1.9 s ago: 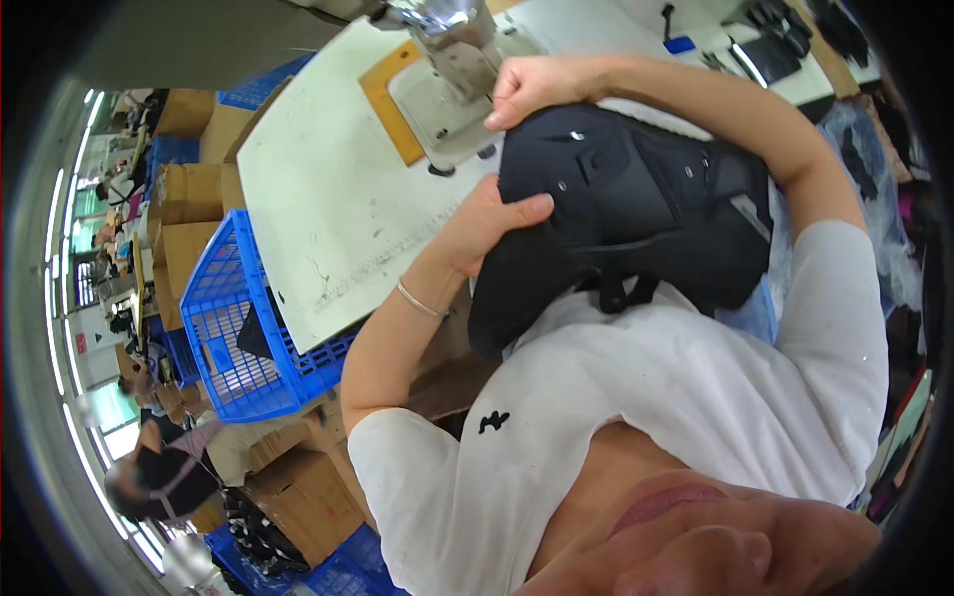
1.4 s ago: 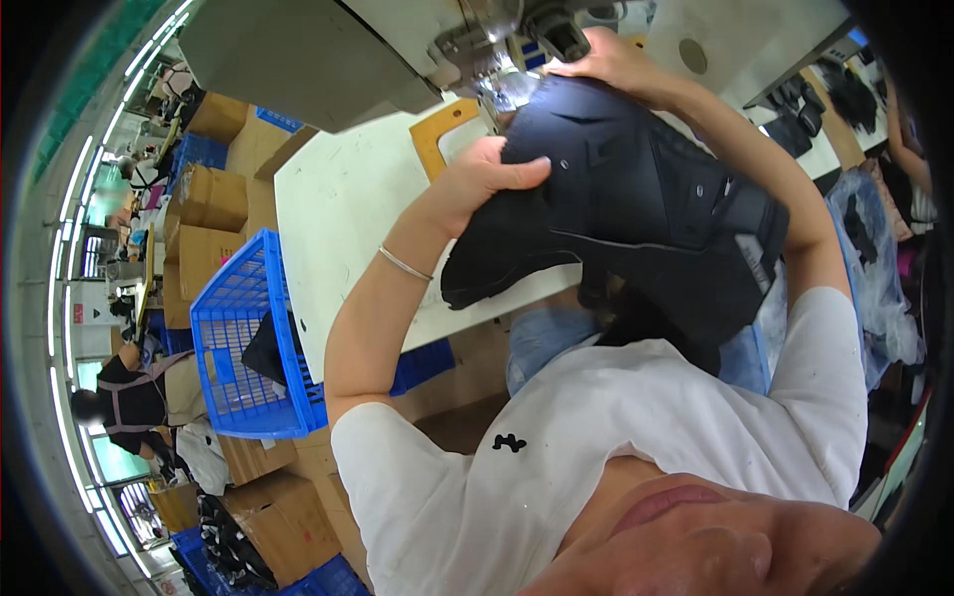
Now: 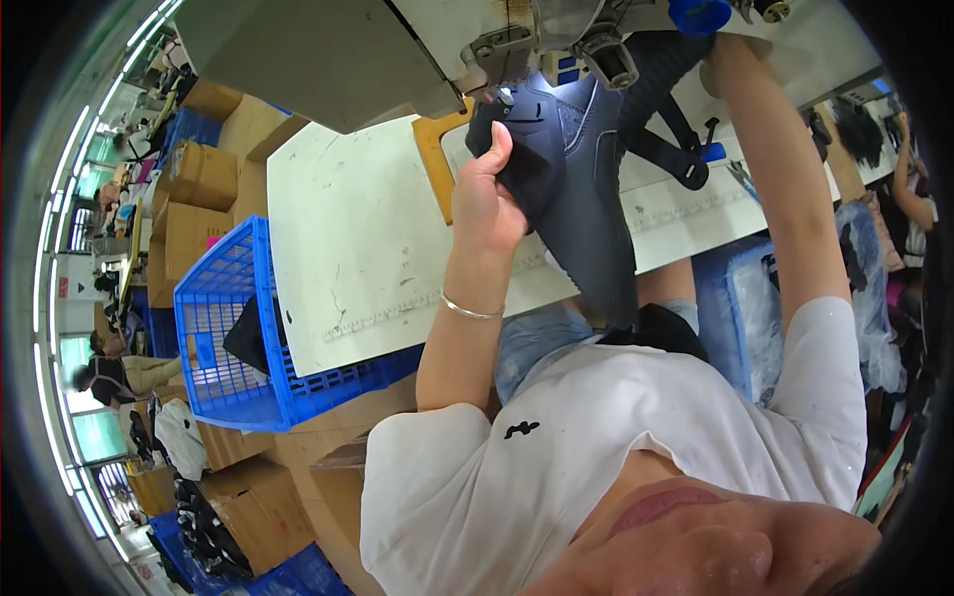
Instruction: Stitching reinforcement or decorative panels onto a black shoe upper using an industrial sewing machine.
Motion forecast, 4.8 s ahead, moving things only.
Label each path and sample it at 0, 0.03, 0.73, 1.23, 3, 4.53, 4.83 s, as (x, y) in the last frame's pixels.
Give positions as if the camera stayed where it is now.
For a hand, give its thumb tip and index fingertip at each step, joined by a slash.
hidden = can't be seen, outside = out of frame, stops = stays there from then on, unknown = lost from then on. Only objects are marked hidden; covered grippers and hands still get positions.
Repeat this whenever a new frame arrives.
left hand: (495, 122)/(523, 115) (495, 122)/(523, 115) (496, 159)/(513, 147) (493, 164)/(513, 148) (527, 167)/(511, 139) (496, 169)/(529, 145) (489, 161)/(541, 135)
right hand: (621, 56)/(605, 44) (620, 56)/(604, 44) (624, 44)/(609, 34) (754, 132)/(745, 116) unknown

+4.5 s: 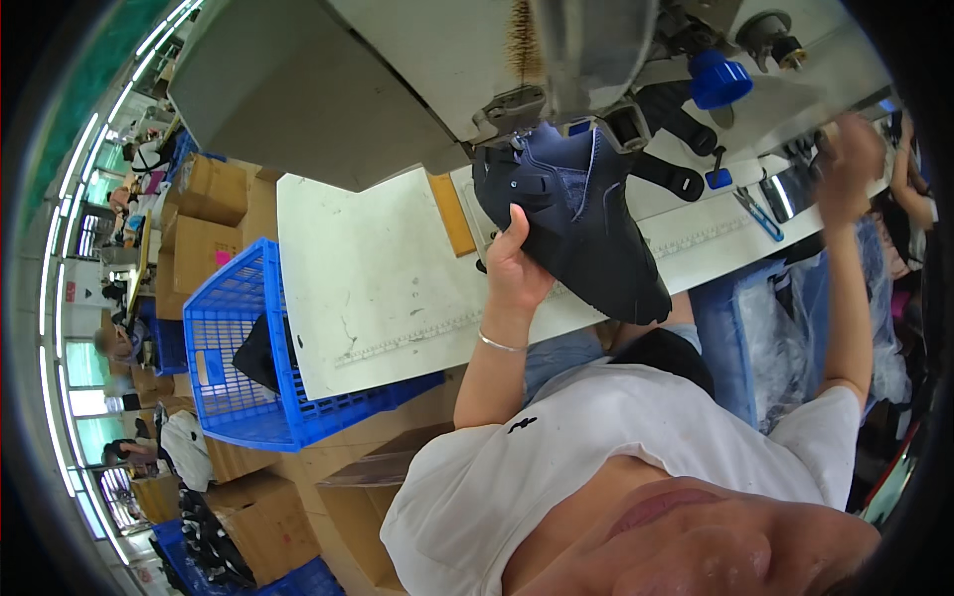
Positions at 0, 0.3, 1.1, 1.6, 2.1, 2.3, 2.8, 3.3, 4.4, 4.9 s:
black boot upper with straps: (581, 194) (581, 190) (577, 197) (576, 192) (578, 192) (574, 191) (575, 191) (577, 190) (564, 191) (561, 193)
left hand: (506, 206)/(538, 181) (499, 199)/(550, 171) (529, 198)/(528, 169) (531, 202)/(526, 169) (530, 199)/(528, 168) (529, 200)/(523, 166) (527, 197)/(523, 165) (523, 190)/(529, 166) (497, 166)/(513, 157) (496, 180)/(511, 162)
right hand: (836, 133)/(837, 102) (666, 115)/(646, 103) (639, 141)/(614, 119) (644, 134)/(639, 112) (660, 136)/(666, 118) (634, 134)/(636, 115) (666, 130)/(674, 131) (680, 121)/(681, 119) (638, 156)/(611, 132) (631, 160)/(623, 137)

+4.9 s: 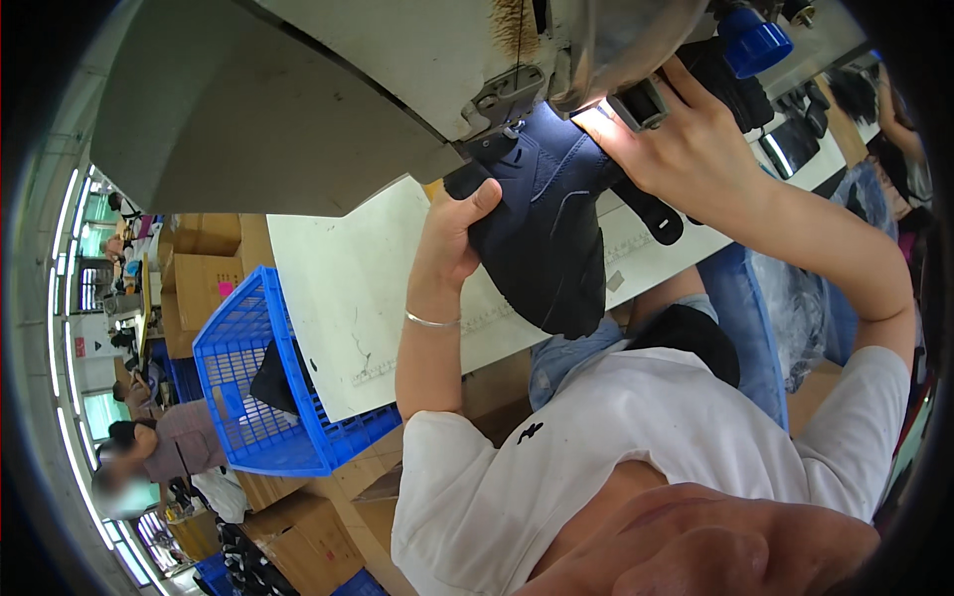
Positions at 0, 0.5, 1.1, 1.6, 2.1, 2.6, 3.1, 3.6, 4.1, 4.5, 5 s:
black boot upper with straps: (562, 179) (558, 178) (549, 173) (552, 168) (542, 172) (555, 168) (562, 171) (564, 169) (565, 163) stops
left hand: (491, 175)/(503, 153) (500, 176)/(485, 141) (477, 165)/(476, 147) (476, 161)/(474, 143) (458, 148)/(473, 137) (479, 161)/(482, 139) (485, 173)/(497, 156) (511, 181)/(511, 162) (524, 183)/(518, 162) (516, 188)/(526, 181) (534, 188)/(539, 192)
right hand: (631, 135)/(620, 111) (632, 138)/(624, 117) (629, 158)/(610, 122) (633, 155)/(592, 112) (619, 156)/(617, 123) (618, 118)/(633, 113) (610, 102)/(631, 79) (621, 118)/(631, 87) (596, 89)/(596, 55) (608, 84)/(609, 56) (600, 87)/(593, 58)

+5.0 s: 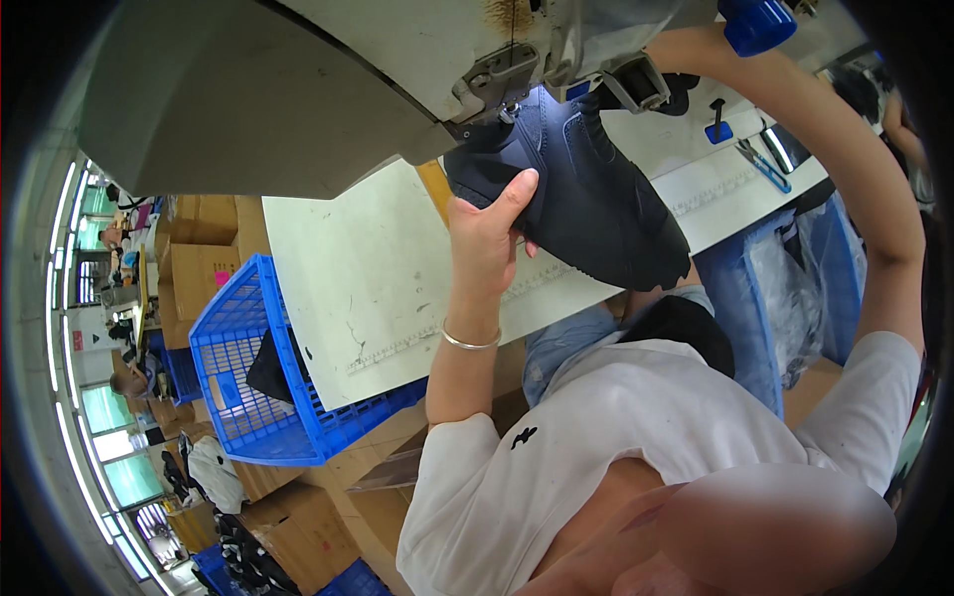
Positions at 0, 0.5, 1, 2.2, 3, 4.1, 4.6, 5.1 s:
black boot upper with straps: (569, 152) (565, 150) (565, 149) (556, 151) (560, 141) (553, 135) (541, 125) (533, 122)
left hand: (530, 174)/(535, 179) (527, 169)/(531, 171) (521, 157)/(525, 157) (508, 153)/(519, 147) (504, 146)/(502, 131) (493, 132)/(499, 126) (505, 143)/(511, 169) (505, 138)/(519, 173)
right hand: (599, 75)/(593, 45) (605, 71)/(592, 42) (608, 73)/(590, 42) (610, 251)/(570, 203) (616, 237)/(573, 196) (617, 207)/(571, 168) (602, 163)/(563, 138) (603, 144)/(557, 122)

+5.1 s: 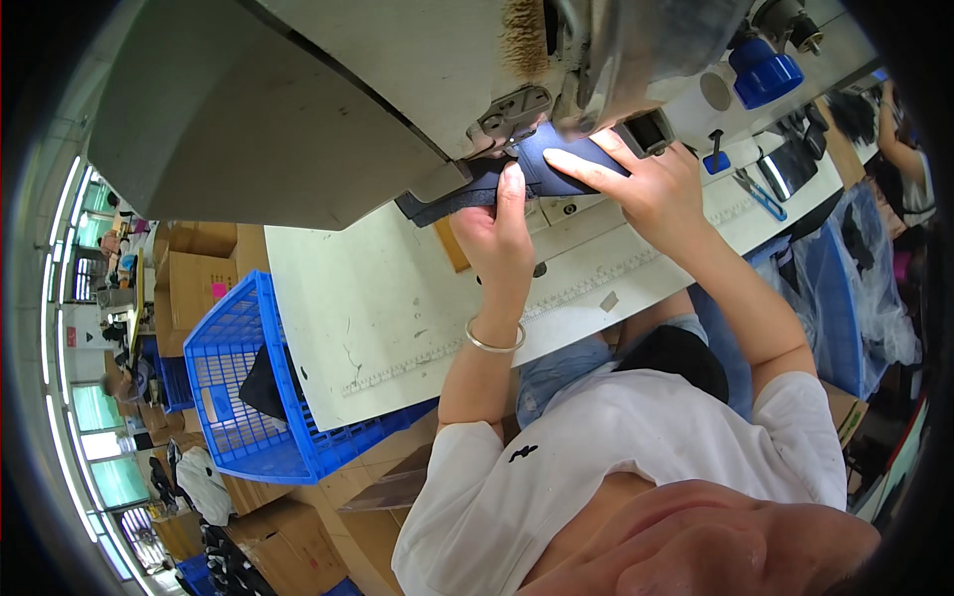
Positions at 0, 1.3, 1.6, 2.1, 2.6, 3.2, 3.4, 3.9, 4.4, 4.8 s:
black boot upper with straps: (537, 153) (460, 206) (453, 265) (493, 277) (603, 267) (610, 251) (611, 246) (608, 244) (605, 243) (596, 245)
left hand: (508, 169)/(522, 204) (431, 222)/(410, 208) (454, 292)/(413, 204) (495, 387)/(449, 326) (651, 375)/(655, 354) (663, 360)/(669, 338) (662, 355)/(668, 334) (656, 353)/(658, 334) (654, 348)/(657, 330) (632, 356)/(644, 334)
right hand: (604, 177)/(560, 154) (605, 125)/(598, 92) (530, 255)/(519, 252) (566, 239)/(557, 248) (569, 144)/(581, 147) (573, 132)/(587, 142) (571, 129)/(586, 138) (581, 121)/(594, 136) stops

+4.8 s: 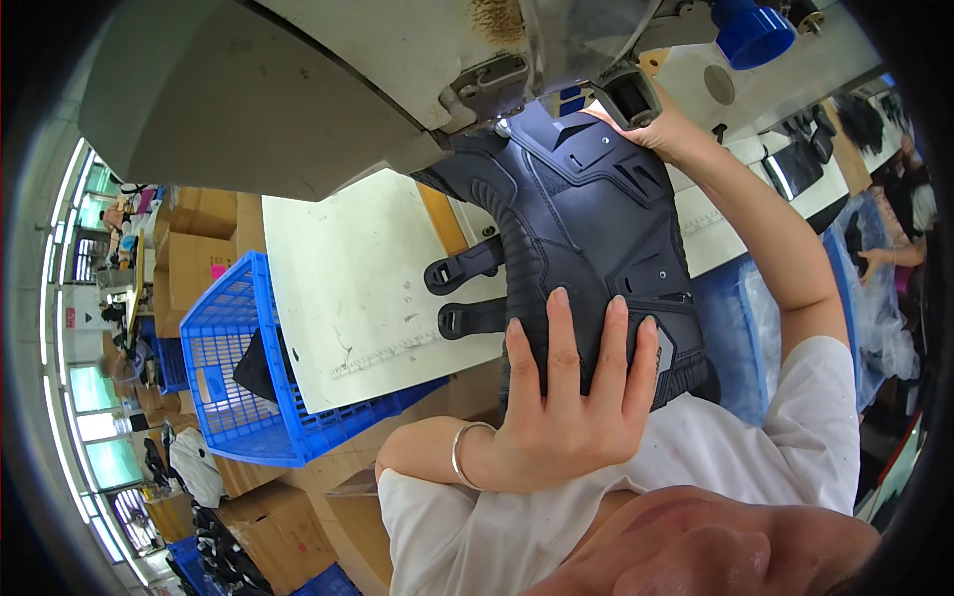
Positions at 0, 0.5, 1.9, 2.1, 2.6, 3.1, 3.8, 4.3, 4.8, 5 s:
black boot upper with straps: (587, 231) (561, 241) (515, 253) (513, 251) (508, 248) (505, 245) (493, 239) (487, 235) (482, 234) (478, 230)
left hand: (622, 348)/(634, 326) (574, 368)/(591, 341) (574, 383)/(578, 364) (575, 382)/(579, 362) (577, 373)/(576, 355) (581, 366)/(578, 344) (569, 360)/(556, 333) (557, 355)/(545, 319) (560, 343)/(545, 308) (551, 342)/(537, 302)
right hand: (573, 102)/(592, 119) (564, 105)/(561, 119) (594, 137)/(582, 144) (593, 132)/(581, 140) (587, 120)/(577, 128) (585, 114)/(578, 124) (584, 103)/(575, 116) (581, 95)/(569, 106) (581, 89)/(572, 103) (583, 86)/(575, 103)

